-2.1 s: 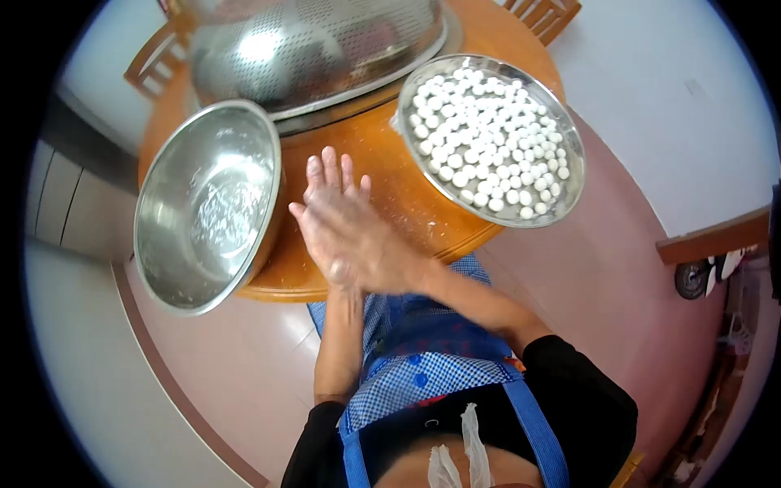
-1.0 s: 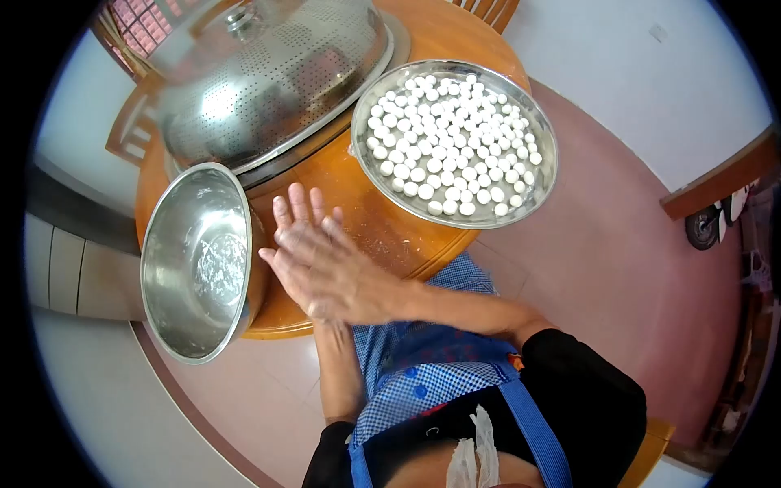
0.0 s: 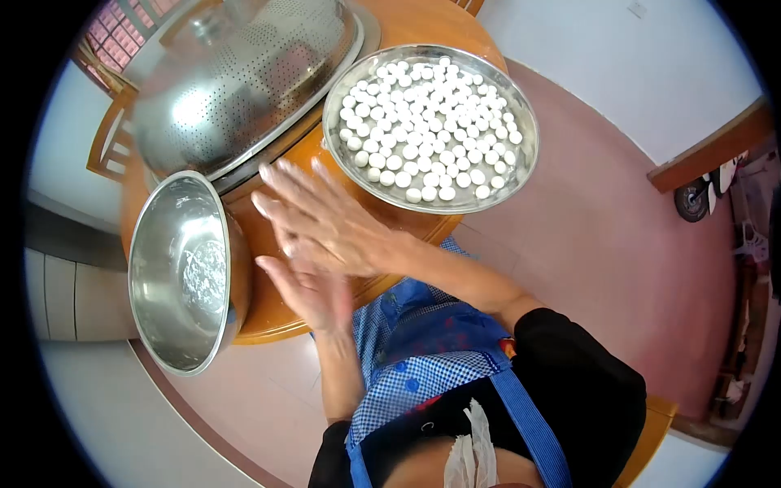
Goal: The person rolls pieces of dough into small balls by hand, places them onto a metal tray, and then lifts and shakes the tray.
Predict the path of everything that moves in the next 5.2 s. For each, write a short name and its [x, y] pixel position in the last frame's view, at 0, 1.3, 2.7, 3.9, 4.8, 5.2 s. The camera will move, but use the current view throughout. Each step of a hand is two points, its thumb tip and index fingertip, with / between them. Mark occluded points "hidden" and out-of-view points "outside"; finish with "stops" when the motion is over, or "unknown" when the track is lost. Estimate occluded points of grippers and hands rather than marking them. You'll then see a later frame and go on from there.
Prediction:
small white dough piece: hidden hidden [406, 214] [226, 297] [300, 256] [318, 252]
left hand: [260, 260]/[277, 209] [266, 264]/[287, 201] [405, 226]/[395, 191] [356, 293]/[357, 268] [300, 278]/[284, 245] [328, 259]/[313, 238]
right hand: [286, 252]/[256, 197] [277, 306]/[245, 252] [423, 226]/[406, 194] [219, 287]/[211, 291] [319, 254]/[299, 227] [338, 254]/[318, 234]

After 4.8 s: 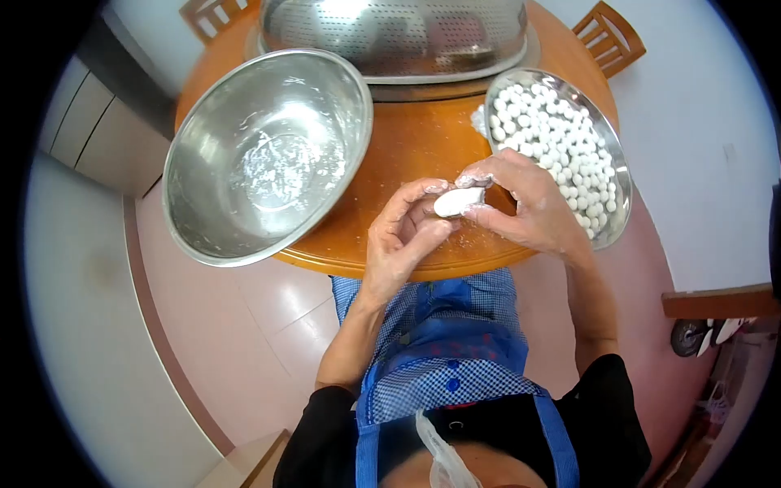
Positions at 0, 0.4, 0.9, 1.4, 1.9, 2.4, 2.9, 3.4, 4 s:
small white dough piece: [454, 203] [461, 209] [452, 234] [440, 201] [437, 181] hidden hidden hidden hidden
small white dough piece: hidden hidden [487, 226] [489, 203] [436, 217] [454, 188] hidden hidden [456, 199]
left hand: [444, 224]/[443, 183] [464, 221]/[460, 193] [457, 241]/[458, 222] [438, 218]/[436, 186] [419, 168]/[442, 164] [419, 184]/[445, 150] [405, 181]/[428, 142] [442, 196]/[455, 151] [430, 166]/[432, 117]
right hand: [473, 211]/[469, 176] [481, 222]/[478, 193] [485, 237]/[481, 214] [506, 203]/[494, 180] [488, 201]/[486, 164] [450, 196]/[474, 136] [426, 250]/[436, 174] [447, 195]/[477, 116] [451, 235]/[456, 155]

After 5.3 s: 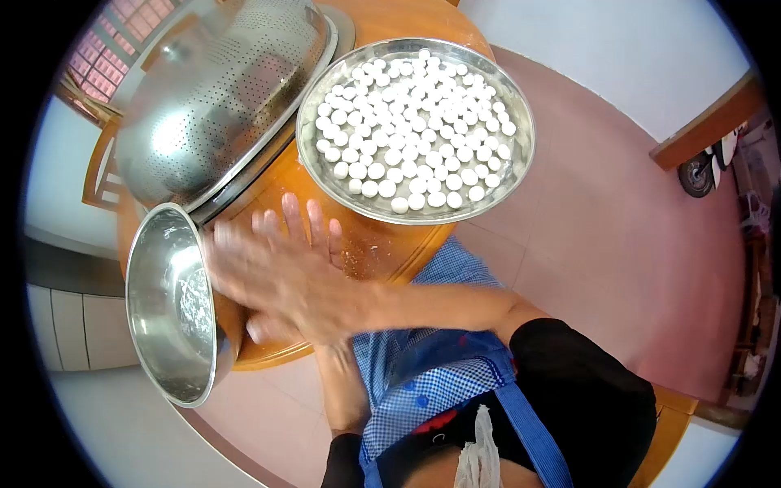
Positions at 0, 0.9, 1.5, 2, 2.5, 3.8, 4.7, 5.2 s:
small white dough piece: hidden hidden hidden hidden [253, 265] [280, 261] hidden hidden
left hand: [256, 293]/[263, 225] [247, 277]/[261, 221] [242, 277]/[245, 218] [253, 283]/[262, 228] [224, 287]/[225, 232] [264, 265]/[256, 230] [258, 279]/[265, 231] [236, 280]/[245, 220]
right hand: [252, 275]/[254, 205] [257, 248]/[237, 181] [270, 332]/[235, 268] [250, 252]/[233, 187] [272, 308]/[247, 241] [280, 232]/[265, 198] [247, 247]/[233, 181] [274, 300]/[243, 244]

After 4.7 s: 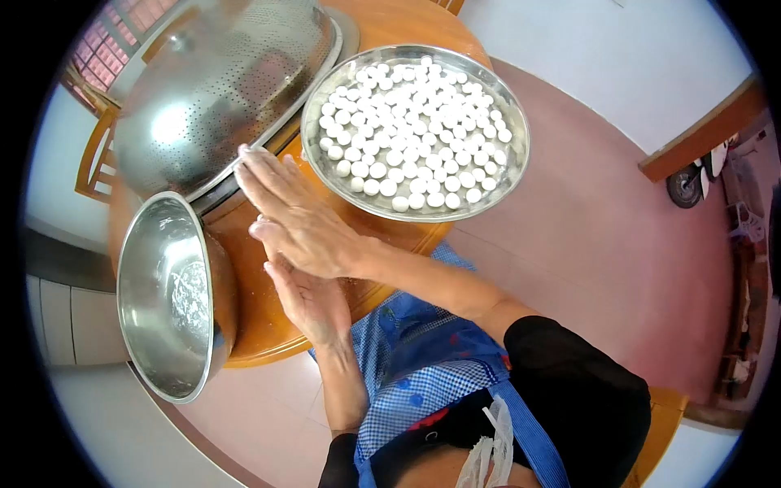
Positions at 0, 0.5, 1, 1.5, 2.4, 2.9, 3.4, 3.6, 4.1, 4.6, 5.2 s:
small white dough piece: hidden hidden hidden hidden [434, 148] [521, 118] hidden hidden hidden hidden hidden
left hand: [260, 269]/[267, 223] [238, 269]/[250, 209] [251, 271]/[249, 217] [262, 268]/[280, 220] [286, 257]/[262, 208] [328, 223]/[313, 194] [377, 231]/[373, 198] [374, 232]/[372, 199] [376, 236]/[376, 206] stops
right hand: [252, 235]/[241, 168] [276, 292]/[247, 232] [266, 312]/[241, 245] [262, 244]/[251, 169] [455, 138]/[413, 127] [519, 121]/[509, 104] [508, 170]/[505, 160] [508, 158]/[503, 156] [410, 90]/[402, 90] [413, 60]/[400, 58] [378, 165]/[358, 132]

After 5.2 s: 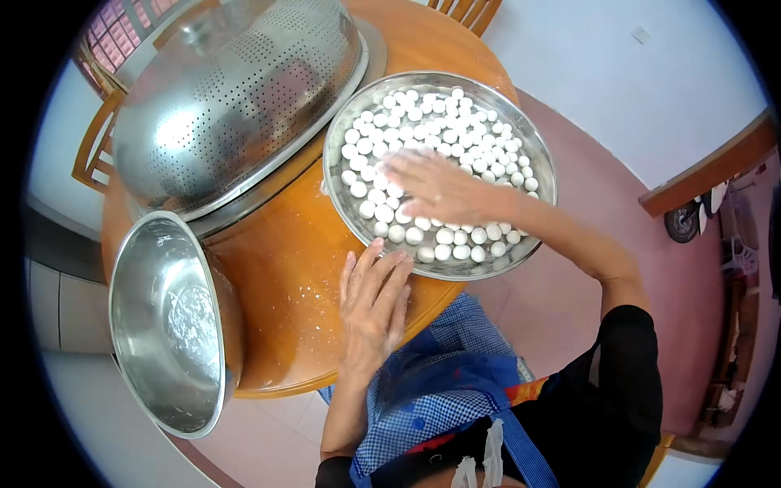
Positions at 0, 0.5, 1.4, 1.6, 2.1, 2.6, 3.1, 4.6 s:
left hand: [401, 289]/[407, 263] [402, 288]/[408, 262] [402, 289]/[408, 263] [403, 289]/[410, 264] [401, 289]/[409, 264] [403, 287]/[409, 261] [394, 286]/[403, 263] [312, 204]/[284, 158]
right hand: [404, 209]/[385, 170] [403, 132]/[410, 103] [419, 159]/[416, 123] [423, 258]/[405, 211] [371, 188]/[355, 150] [481, 218]/[468, 181] [481, 177]/[479, 142] [538, 158]/[525, 164]

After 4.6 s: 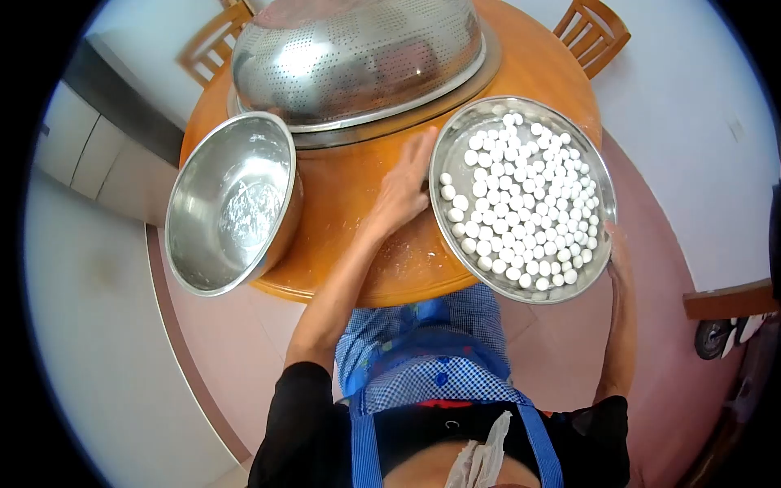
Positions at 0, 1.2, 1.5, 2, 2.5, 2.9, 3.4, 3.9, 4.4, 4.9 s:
round metal tray of dough balls: [522, 199] [527, 202] [532, 213] [545, 222] [557, 205] [532, 205] [509, 227] [486, 217] [488, 193] [510, 201]
left hand: [425, 175]/[419, 129] [449, 191]/[452, 178] [450, 195]/[448, 178] [481, 181]/[474, 170] [484, 166]/[480, 159] [461, 162]/[456, 159] [411, 196]/[411, 189] [378, 191]/[387, 187] [381, 164]/[386, 161] [425, 179]/[424, 170]
right hand: [606, 222]/[594, 220] [608, 221]/[594, 217] [618, 222]/[600, 215] [634, 247]/[620, 236] [639, 235]/[624, 223] [617, 235]/[606, 226] [596, 256]/[587, 247] [588, 241]/[578, 232] [592, 215]/[582, 207] [597, 232]/[587, 228]

